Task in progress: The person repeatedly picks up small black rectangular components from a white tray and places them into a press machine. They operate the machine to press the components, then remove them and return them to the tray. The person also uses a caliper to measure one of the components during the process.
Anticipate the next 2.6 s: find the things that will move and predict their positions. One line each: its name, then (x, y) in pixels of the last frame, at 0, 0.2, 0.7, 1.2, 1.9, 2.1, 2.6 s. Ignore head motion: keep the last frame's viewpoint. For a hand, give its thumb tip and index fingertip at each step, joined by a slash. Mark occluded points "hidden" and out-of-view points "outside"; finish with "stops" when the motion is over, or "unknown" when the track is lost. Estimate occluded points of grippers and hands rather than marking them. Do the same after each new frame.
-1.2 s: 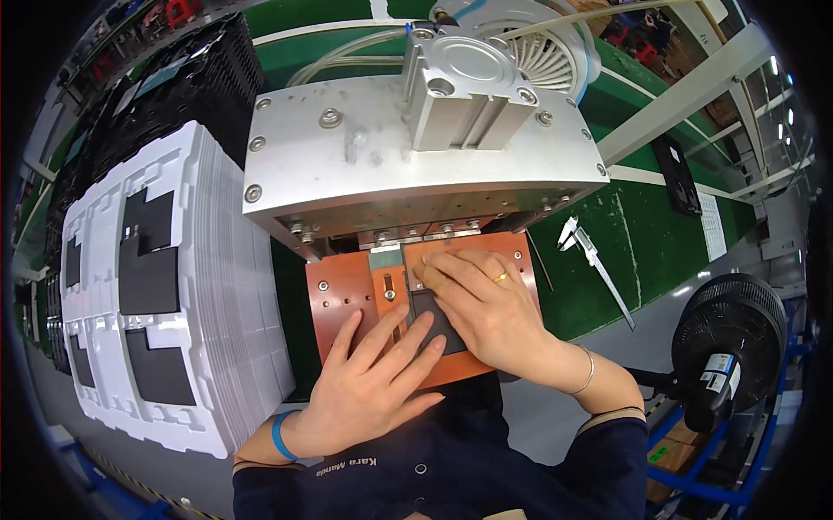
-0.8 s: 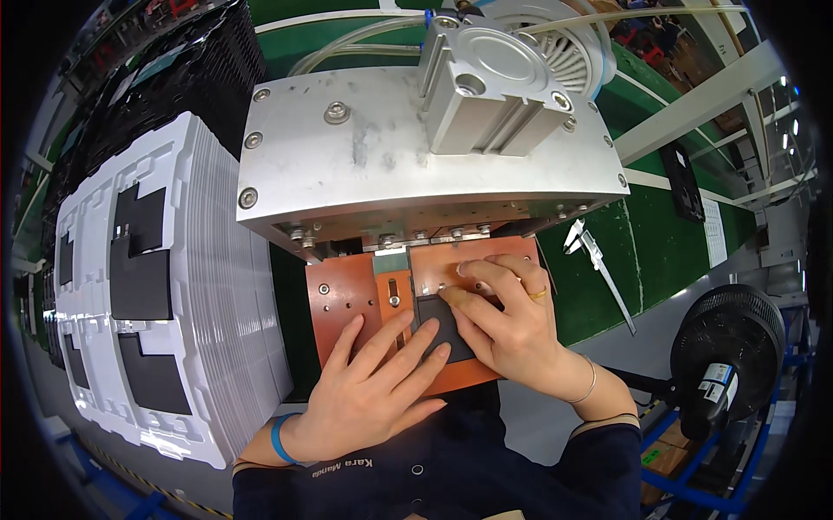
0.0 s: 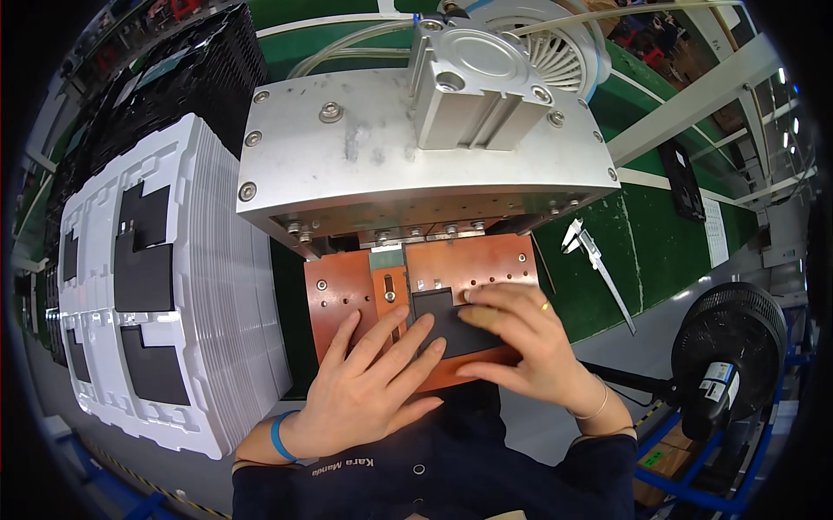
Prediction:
flat black L-shaped component: (449, 326) (442, 306) (444, 284) (446, 291) stops
left hand: (431, 405)/(436, 347) (442, 405)/(433, 329) (443, 382)/(432, 312) (443, 391)/(436, 319) stops
right hand: (470, 351)/(468, 312) (462, 341)/(463, 306) (457, 320)/(459, 288) (460, 327)/(463, 303) (460, 327)/(470, 307) stops

